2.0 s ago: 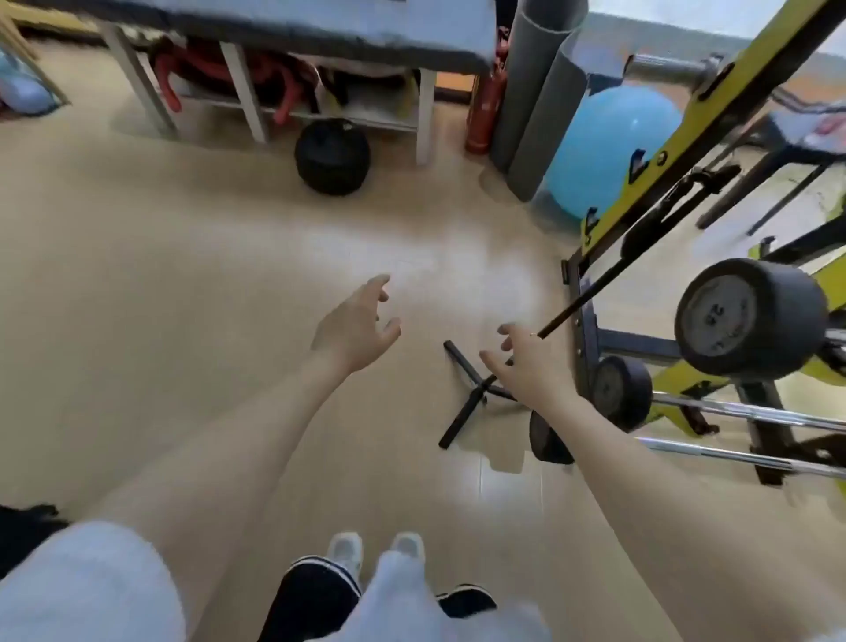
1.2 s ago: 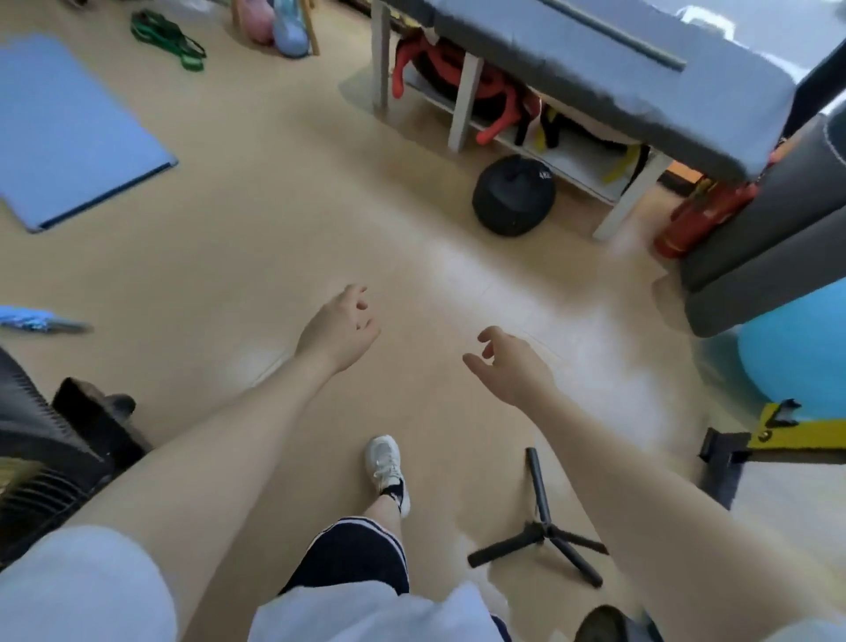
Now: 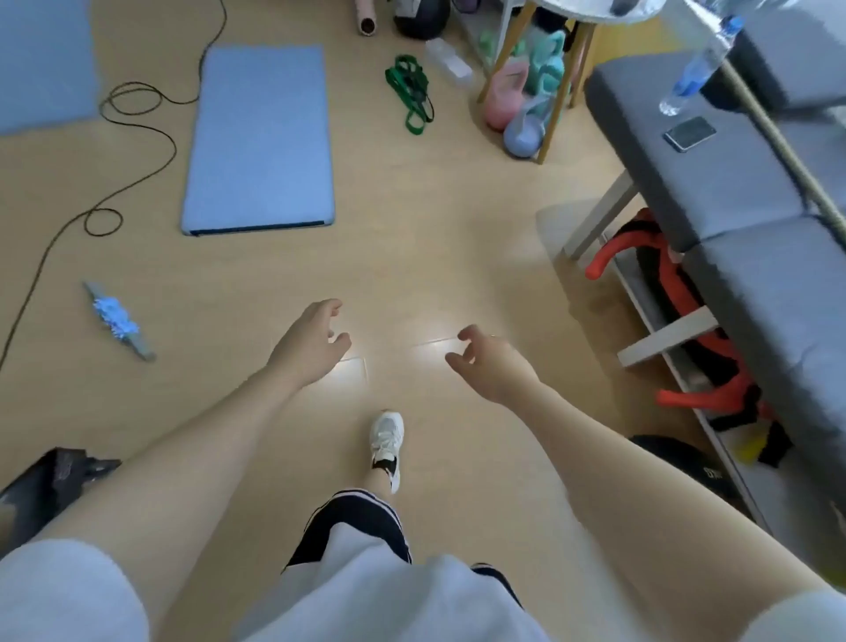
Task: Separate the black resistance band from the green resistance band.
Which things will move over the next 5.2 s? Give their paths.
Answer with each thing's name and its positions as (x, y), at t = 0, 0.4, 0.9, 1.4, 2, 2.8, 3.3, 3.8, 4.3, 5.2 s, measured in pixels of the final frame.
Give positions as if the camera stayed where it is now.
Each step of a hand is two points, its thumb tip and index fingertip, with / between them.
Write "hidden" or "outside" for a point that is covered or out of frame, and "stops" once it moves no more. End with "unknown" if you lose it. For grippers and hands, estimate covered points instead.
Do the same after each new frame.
left hand: (344, 333)/(340, 302) (400, 156)/(399, 138) (406, 31)/(405, 25) outside outside outside outside (417, 51)/(424, 54) (410, 69)/(418, 71) (415, 41)/(415, 44)
right hand: (449, 349)/(461, 333) (489, 173)/(499, 174) (484, 38)/(490, 47) outside outside outside outside (419, 62)/(422, 66) (412, 74)/(414, 76) (412, 74)/(409, 77)

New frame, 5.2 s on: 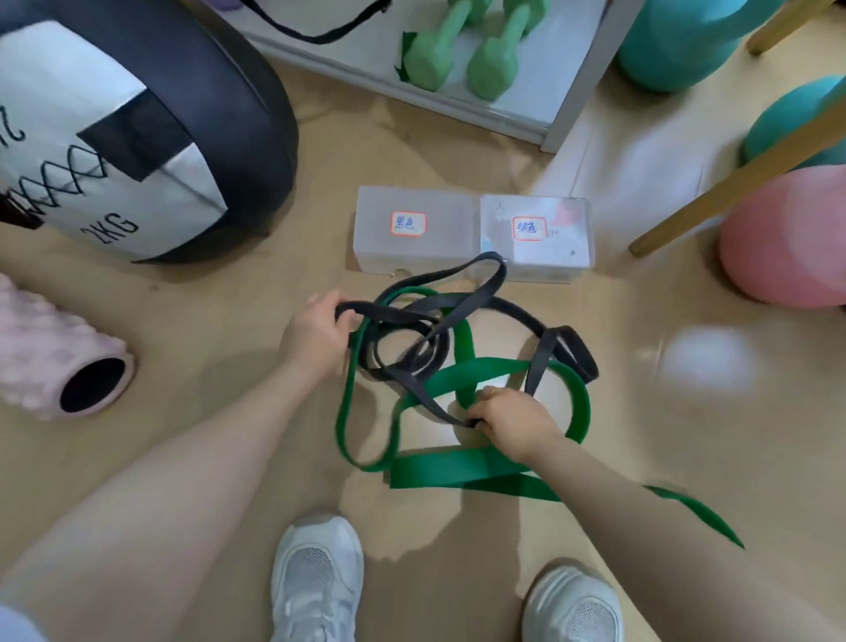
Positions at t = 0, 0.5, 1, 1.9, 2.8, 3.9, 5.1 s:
black resistance band: (430, 324) (399, 334) (415, 346) (339, 332) (330, 307) (364, 312) (366, 332)
green resistance band: (463, 410) (454, 424) (464, 421) (440, 408) (428, 404) (488, 413) (485, 406)
left hand: (347, 304)/(347, 304) (352, 340)/(365, 306) (390, 338)/(392, 319) (279, 336)/(254, 312) (348, 337)/(328, 319) (336, 338)/(332, 314) (363, 373)/(358, 363)
right hand: (478, 417)/(460, 415) (445, 349)/(437, 314) (440, 347)/(441, 341) (439, 339)/(440, 331) (366, 332)/(335, 318) (555, 373)/(553, 356) (468, 315)/(470, 332)

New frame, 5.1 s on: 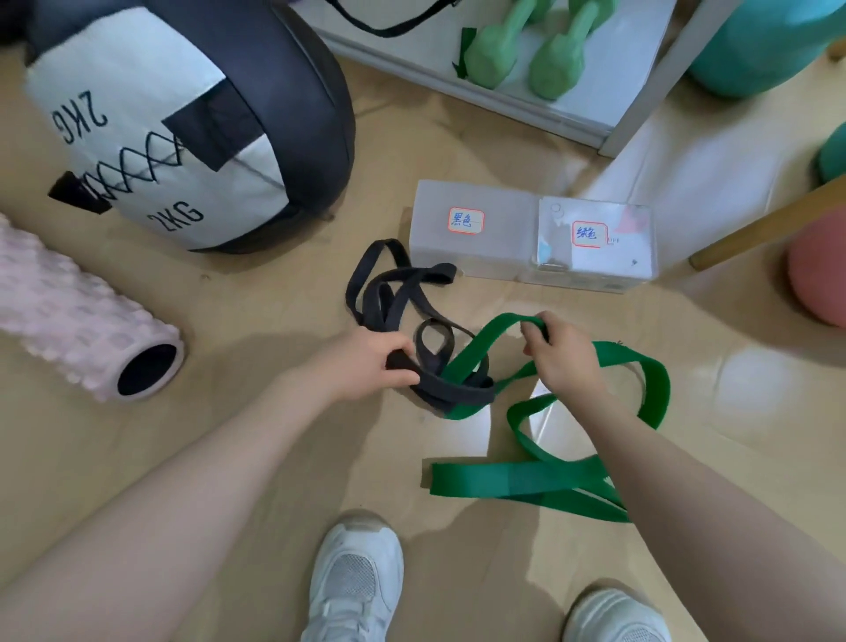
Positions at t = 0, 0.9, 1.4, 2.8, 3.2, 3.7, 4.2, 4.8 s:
black resistance band: (412, 331) (448, 356) (399, 356) (401, 342) (396, 353) (407, 351) (492, 353) (458, 376)
green resistance band: (542, 417) (547, 414) (524, 443) stops
left hand: (419, 375)/(413, 364) (446, 404)/(465, 407) (344, 361)/(359, 316) (355, 302)/(359, 289) (449, 414)/(456, 390) (476, 428)/(468, 424) (461, 367)/(470, 344) (445, 371)/(456, 325)
right hand: (526, 321)/(526, 338) (577, 307)/(569, 322) (583, 373)/(584, 344) (549, 286)/(527, 289) (501, 375)/(513, 350) (494, 345)/(490, 344) (504, 284)/(479, 291) (499, 366)/(467, 324)

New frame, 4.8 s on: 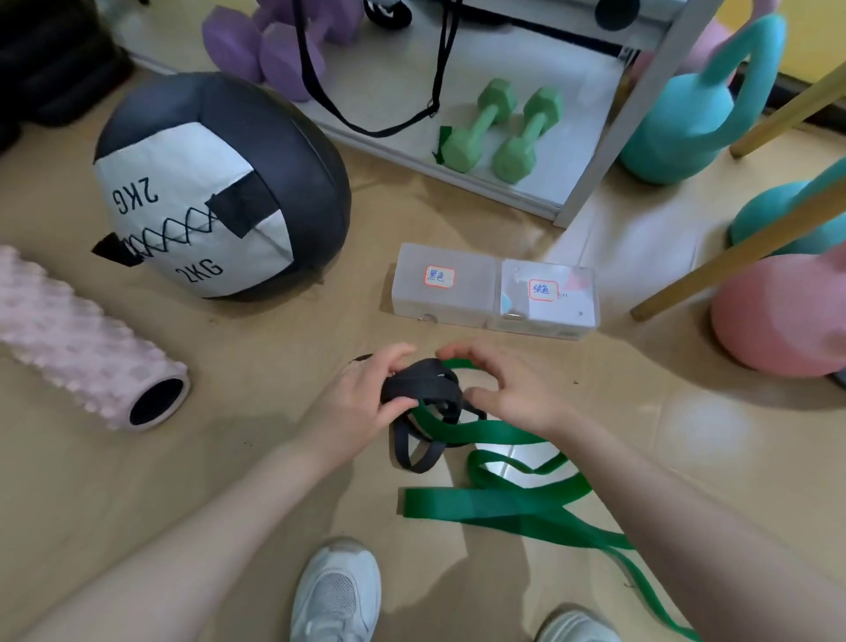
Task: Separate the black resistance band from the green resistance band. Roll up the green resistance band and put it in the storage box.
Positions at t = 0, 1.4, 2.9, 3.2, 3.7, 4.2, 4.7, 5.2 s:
black resistance band: (423, 394) (384, 357) (338, 366) (326, 375) (330, 389) stops
green resistance band: (502, 474) (498, 453) (512, 467) (497, 460) (495, 455) (518, 465) (520, 445) (472, 463)
left hand: (416, 396)/(425, 358) (389, 347)/(390, 329) (429, 384)/(445, 367) (375, 420)/(400, 401) (434, 412)/(439, 380) (468, 412)/(482, 385) (426, 350)/(443, 332) (371, 384)/(385, 382)
right hand: (461, 394)/(435, 359) (437, 341)/(428, 312) (529, 383)/(527, 383) (479, 383)/(476, 380) (529, 405)/(529, 390) (573, 441)/(575, 427) (543, 401)/(533, 398) (477, 454)/(454, 431)

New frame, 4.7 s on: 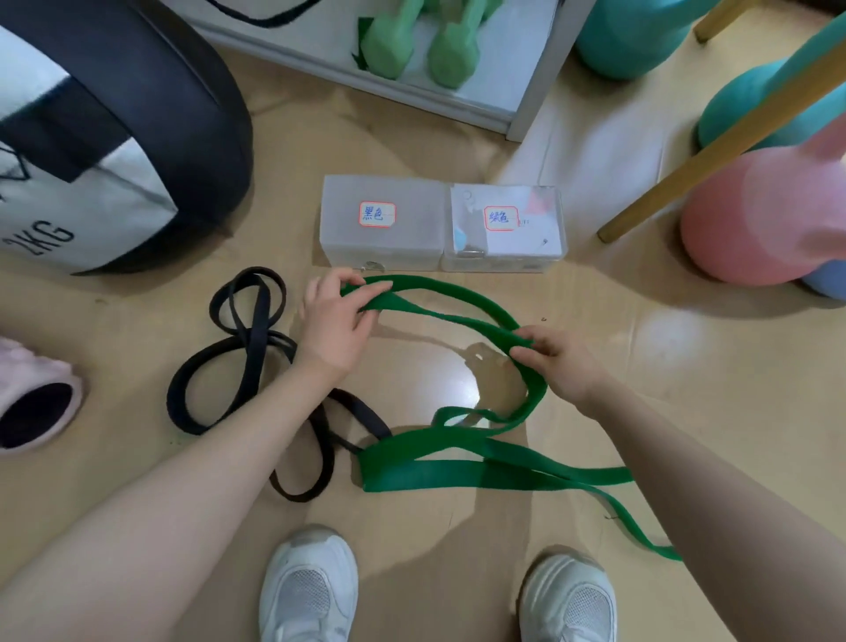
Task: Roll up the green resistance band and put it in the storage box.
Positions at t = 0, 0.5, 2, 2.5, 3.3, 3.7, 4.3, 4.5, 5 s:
green resistance band: (489, 390) (434, 416) (582, 331) (612, 363) (637, 366) (574, 378) (557, 369) (561, 369) (561, 377)
left hand: (368, 306)/(386, 281) (308, 355)/(326, 348) (503, 246)/(531, 190) (587, 333)/(634, 370) (642, 326)/(642, 302) (593, 405)/(609, 387) (602, 403)/(604, 390) (598, 397)/(607, 388) (594, 404)/(601, 388)
right hand: (511, 348)/(499, 346) (442, 416)/(414, 394) (611, 242)/(603, 230) (660, 305)/(652, 298) (701, 338)/(703, 328) (623, 385)/(629, 389) (627, 399)/(623, 395) (621, 401)/(612, 375) (620, 414)/(605, 391)

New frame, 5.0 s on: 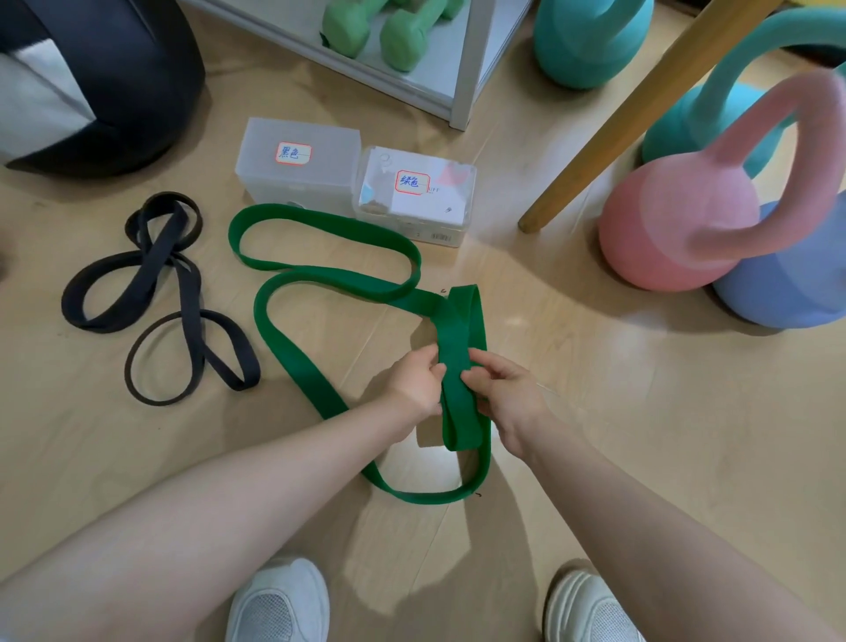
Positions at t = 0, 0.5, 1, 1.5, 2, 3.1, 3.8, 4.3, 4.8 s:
green resistance band: (416, 328) (420, 325) (428, 321) (431, 321) (437, 324) stops
left hand: (444, 361)/(460, 350) (431, 327)/(435, 312) (458, 323)/(455, 307) (464, 323)/(457, 303) (476, 339)/(472, 324) (473, 354)/(477, 332) (488, 364)/(479, 339) (475, 358)/(473, 337) (479, 341)/(479, 340)
right hand: (463, 372)/(456, 349) (463, 379)/(466, 373) (483, 342)/(508, 337) (496, 363)/(485, 335) (500, 332)/(500, 349) (487, 352)/(489, 342) (489, 354)/(476, 342) (478, 369)/(471, 331) (487, 345)/(478, 350)

